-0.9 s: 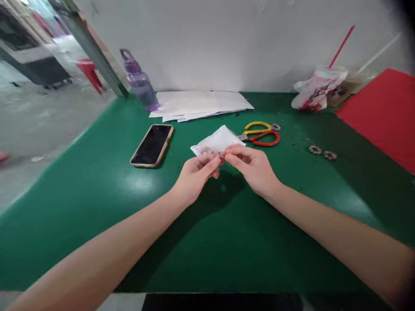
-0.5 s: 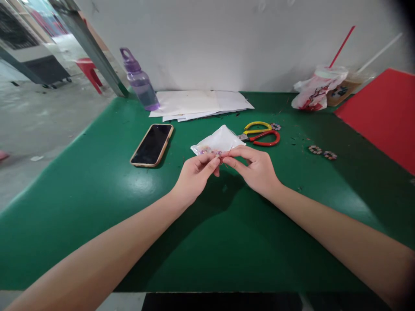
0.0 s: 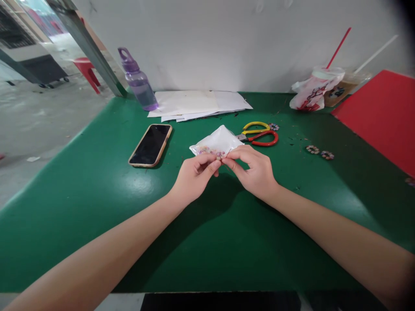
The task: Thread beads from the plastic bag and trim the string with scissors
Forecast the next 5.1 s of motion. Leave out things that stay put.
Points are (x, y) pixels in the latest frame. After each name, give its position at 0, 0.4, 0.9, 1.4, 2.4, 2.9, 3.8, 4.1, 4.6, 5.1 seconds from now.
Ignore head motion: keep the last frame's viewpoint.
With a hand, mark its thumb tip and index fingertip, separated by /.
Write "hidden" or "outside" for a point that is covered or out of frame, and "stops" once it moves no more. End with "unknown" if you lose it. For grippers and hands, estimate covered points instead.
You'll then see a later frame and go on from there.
left hand: (221, 163)/(222, 171) (221, 160)/(224, 162) (220, 162)/(221, 158) (221, 163)/(224, 161) (220, 162)/(222, 159) (219, 161)/(222, 159) (221, 163)/(223, 162) (221, 163)/(224, 164) (215, 156)/(223, 158) (217, 158)/(222, 166)

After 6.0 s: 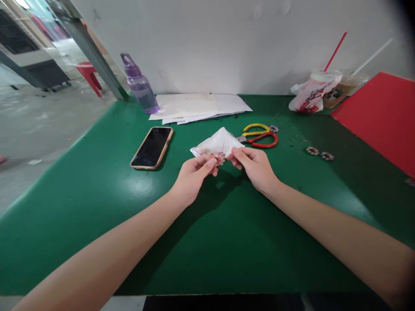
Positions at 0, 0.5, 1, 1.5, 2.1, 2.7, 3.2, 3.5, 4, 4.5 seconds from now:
scissors with red and yellow handles: (250, 138) (250, 138) (248, 138) (249, 137) (279, 115) (278, 116) (263, 136) (252, 151) (249, 152) (248, 153)
small ring of beads on a string: (219, 159) (214, 154) (205, 148) (196, 147) (195, 148) (202, 146) (200, 145) (199, 145) (199, 148) (204, 151)
left hand: (217, 159)/(219, 167) (210, 156)/(214, 156) (201, 150)/(206, 150) (191, 143)/(196, 146) (188, 142)/(197, 141) (193, 145)/(204, 142) (191, 142)/(201, 142) (188, 141)/(196, 142) (195, 146)/(202, 146) (198, 146)/(208, 150)
right hand: (234, 149)/(229, 161) (233, 157)/(228, 163) (264, 133)/(250, 127) (262, 143)/(253, 136) (281, 128)/(292, 112) (262, 130)/(270, 124) (251, 153)/(269, 136) (251, 162)/(259, 141) (248, 164)/(256, 141) (248, 166)/(253, 143)

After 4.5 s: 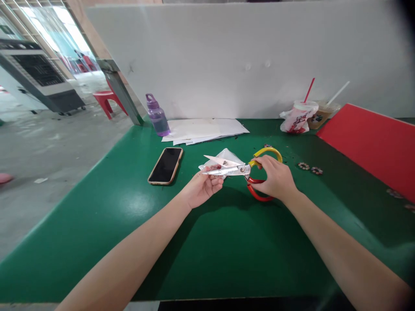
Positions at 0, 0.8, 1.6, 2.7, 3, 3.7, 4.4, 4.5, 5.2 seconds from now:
scissors with red and yellow handles: (248, 169) (247, 173) (248, 173) (253, 160) (254, 166) (250, 169) (247, 171) (247, 171) (256, 159)
left hand: (211, 165)/(218, 167) (211, 165)/(222, 171) (212, 170)/(220, 171) (210, 165)/(218, 161) (212, 167)/(218, 162) (215, 169)/(214, 159) (221, 176)/(220, 166) (221, 176)/(220, 166) (218, 169)/(218, 163)
right hand: (249, 180)/(252, 162) (251, 177)/(255, 165) (252, 181)/(257, 170) (247, 172)/(257, 159) (254, 172)/(259, 160) (250, 176)/(254, 162) (249, 177)/(253, 164) (249, 177)/(253, 165) (254, 168)/(257, 162)

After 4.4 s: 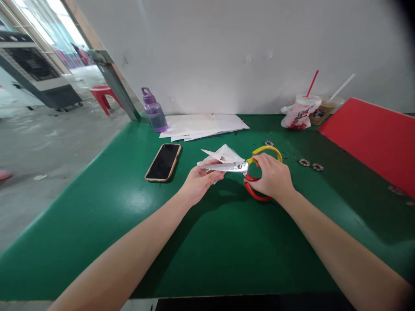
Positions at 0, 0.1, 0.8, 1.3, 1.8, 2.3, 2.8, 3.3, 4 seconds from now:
scissors with red and yellow handles: (246, 168) (246, 168) (256, 155) (254, 158) (244, 167) (244, 168) (246, 170) (251, 161) (253, 161)
left hand: (219, 173)/(218, 162) (219, 172)/(218, 162) (215, 166)/(216, 160) (211, 164)/(212, 160) (212, 165)/(213, 162) (213, 165)/(215, 162) (213, 166)/(216, 161) (212, 164)/(214, 158) (205, 160)/(206, 159)
right hand: (248, 174)/(253, 160) (248, 174)/(252, 161) (254, 164)/(257, 158) (244, 169)/(256, 159) (238, 178)/(246, 165) (243, 178)/(248, 167) (246, 178)/(256, 174) (251, 168)/(256, 161) (254, 167)/(260, 155)

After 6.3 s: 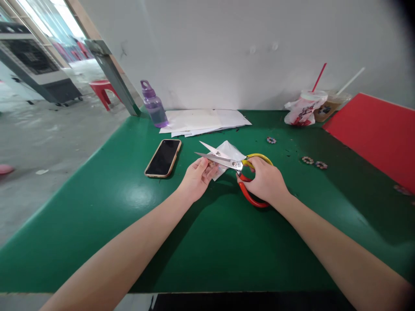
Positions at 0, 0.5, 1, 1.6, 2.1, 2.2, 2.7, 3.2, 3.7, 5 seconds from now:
scissors with red and yellow handles: (241, 168) (242, 168) (243, 168) (244, 169) (244, 166) (244, 167) (246, 167) (244, 168) (251, 158) (249, 162)
left hand: (207, 157)/(210, 158) (210, 159)/(210, 156) (209, 158)/(210, 158) (210, 159)/(213, 159) (211, 159)/(211, 160) (211, 160)/(212, 160) (218, 162)/(220, 157) (214, 161)/(213, 159) stops
right hand: (240, 176)/(247, 165) (241, 177)/(247, 170) (243, 178)/(250, 173) (244, 176)/(254, 172) (248, 172)/(252, 166) (248, 172)/(252, 167) (248, 173)/(255, 171) (245, 174)/(254, 173) (254, 166)/(255, 157) (253, 168)/(254, 157)

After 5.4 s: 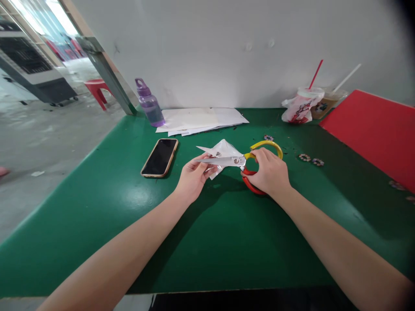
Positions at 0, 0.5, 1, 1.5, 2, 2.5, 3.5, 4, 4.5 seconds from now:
scissors with red and yellow handles: (244, 161) (245, 163) (256, 152) (267, 149) stops
small ring of beads on a string: (211, 160) (212, 159) (215, 160) (218, 163) (224, 166) (228, 169) stops
left hand: (207, 160)/(210, 157) (209, 161)/(212, 158) (210, 159)/(213, 160) (213, 161)/(216, 158) (219, 166)/(222, 162) (225, 171)/(227, 166) (227, 174)/(228, 168) (229, 178)/(228, 172) (228, 177)/(226, 172)
right hand: (247, 166)/(250, 156) (249, 168)/(253, 159) (256, 159)/(264, 152) (267, 157)/(274, 156) (239, 168)/(233, 159) (237, 175)/(231, 168) (236, 174)/(231, 167) (236, 175)/(230, 170) (235, 177)/(227, 172)

